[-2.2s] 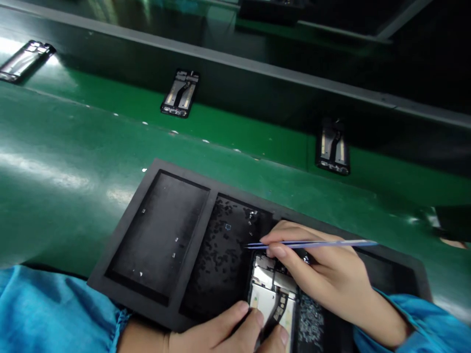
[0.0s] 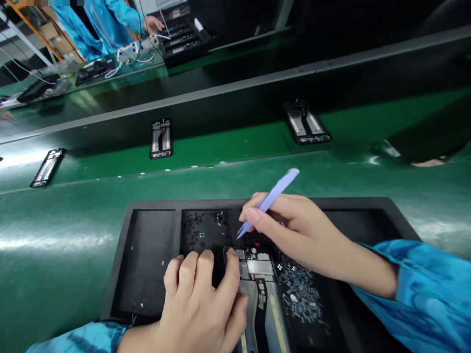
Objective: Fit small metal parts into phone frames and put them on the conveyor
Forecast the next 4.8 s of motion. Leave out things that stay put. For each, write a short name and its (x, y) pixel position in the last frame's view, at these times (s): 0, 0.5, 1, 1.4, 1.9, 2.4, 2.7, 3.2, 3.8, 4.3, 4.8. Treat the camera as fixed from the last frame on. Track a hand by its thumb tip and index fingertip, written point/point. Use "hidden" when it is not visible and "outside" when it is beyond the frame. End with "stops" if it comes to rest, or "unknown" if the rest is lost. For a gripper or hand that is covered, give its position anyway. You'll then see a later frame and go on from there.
blue tweezers: (268, 202) (266, 206) (268, 219) (276, 215) (290, 217) outside outside outside outside outside outside
phone frame with black flex cable: (258, 302) (265, 311) (267, 320) (269, 326) outside hidden (271, 286) (187, 94) (330, 58) stops
phone frame with black flex cable: hidden hidden (463, 235) (463, 235) (463, 235) (463, 235) (463, 235) (463, 235) (463, 235) (463, 235) outside
left hand: (240, 291)/(233, 254) (239, 294)/(234, 253) (238, 293)/(234, 251) (238, 291)/(234, 251) (227, 285)/(234, 253) (266, 333)/(249, 307) (193, 239)/(166, 194) (181, 114)/(164, 107) (257, 123)/(235, 116) outside outside/(460, 261)
right hand: (242, 213)/(242, 226) (245, 211)/(247, 228) (251, 222)/(257, 223) (256, 218)/(269, 222) (275, 223)/(272, 220) outside outside outside outside outside outside

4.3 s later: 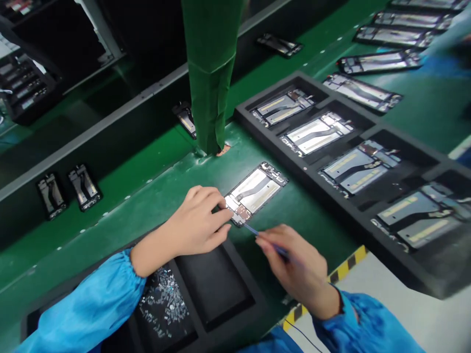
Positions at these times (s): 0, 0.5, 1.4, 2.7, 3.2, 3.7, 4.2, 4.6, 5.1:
blue tweezers: (276, 248) (259, 265) (253, 264) (262, 223) (262, 224) (263, 222) (300, 221) (290, 223) (289, 224)
phone frame with black flex cable: (255, 193) (255, 192) (254, 191) (242, 186) (241, 186) (243, 187) stops
left hand: (227, 225)/(229, 218) (236, 245)/(234, 225) (238, 250)/(238, 226) (251, 268)/(237, 225) (249, 269)/(236, 227) (249, 270)/(230, 231) (247, 264)/(232, 231) stops
right hand: (257, 236)/(256, 237) (246, 246)/(238, 248) (244, 249)/(238, 243) (249, 222)/(248, 214) (250, 224)/(248, 214) (248, 223)/(248, 212) (272, 209)/(268, 204) (261, 222)/(258, 222) (260, 225)/(258, 223)

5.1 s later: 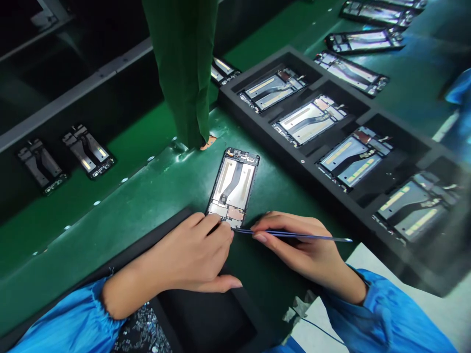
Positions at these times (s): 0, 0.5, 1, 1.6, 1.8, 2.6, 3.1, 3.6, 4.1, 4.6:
blue tweezers: (291, 235) (292, 234) (292, 236) (296, 259) (295, 241) (265, 231) (258, 217) (257, 202) hidden hidden
phone frame with black flex cable: (42, 166) (42, 166) (42, 166) (42, 166) (42, 166) (42, 166) (42, 166) (42, 166) (42, 166) (43, 196)
phone frame with black flex cable: (233, 187) (234, 187) (234, 187) (237, 186) (238, 186) (233, 191) (228, 198) (231, 203) (152, 199) (34, 193)
phone frame with black flex cable: (89, 151) (89, 151) (89, 151) (89, 151) (89, 151) (89, 151) (93, 127) (56, 127) outside outside
left hand: (243, 284)/(224, 241) (243, 284)/(224, 241) (244, 284)/(226, 239) (241, 277)/(234, 235) (242, 277)/(235, 236) (239, 282)/(233, 236) (141, 151)/(126, 138) (103, 131)/(81, 128) outside outside
right hand: (256, 236)/(253, 235) (256, 235)/(254, 236) (257, 237)/(253, 237) (253, 244)/(250, 243) (259, 235)/(255, 234) (252, 224)/(236, 215) (243, 216)/(240, 214) (251, 207)/(246, 196) unknown

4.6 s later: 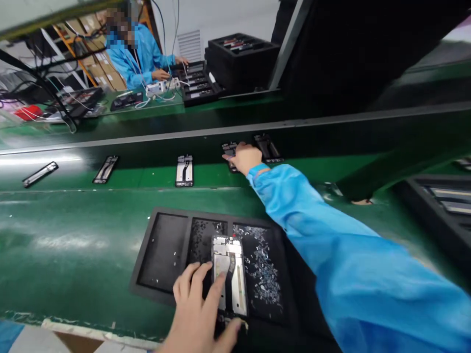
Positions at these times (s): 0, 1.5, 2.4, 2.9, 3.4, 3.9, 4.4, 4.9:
blue tweezers: hidden (281, 254) (263, 273) (256, 223) (280, 246) outside outside outside
phone frame with black flex cable: (231, 157) (279, 163) stops
phone frame with black flex cable: (230, 279) (231, 258) (230, 270) (229, 276) (227, 273) (232, 278) (237, 276) (240, 281)
left hand: (232, 310)/(224, 275) (237, 234)/(230, 239) unknown
right hand: (227, 156)/(234, 152) (265, 246)/(257, 236) (257, 268)/(242, 254) (228, 220)/(248, 242) (263, 248)/(254, 235) (292, 343)/(280, 331) outside/(277, 333) outside/(278, 344)

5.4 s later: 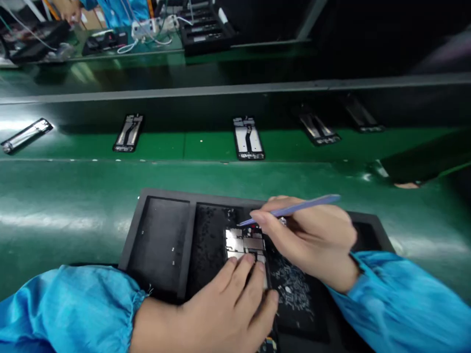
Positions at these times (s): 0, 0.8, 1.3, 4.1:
blue tweezers: (326, 329) (267, 221) (293, 197) (295, 206)
phone frame with black flex cable: (249, 286) (251, 277) stops
left hand: outside/(274, 288) (270, 319)/(276, 289) (265, 311)/(276, 289) (267, 320)/(270, 308)

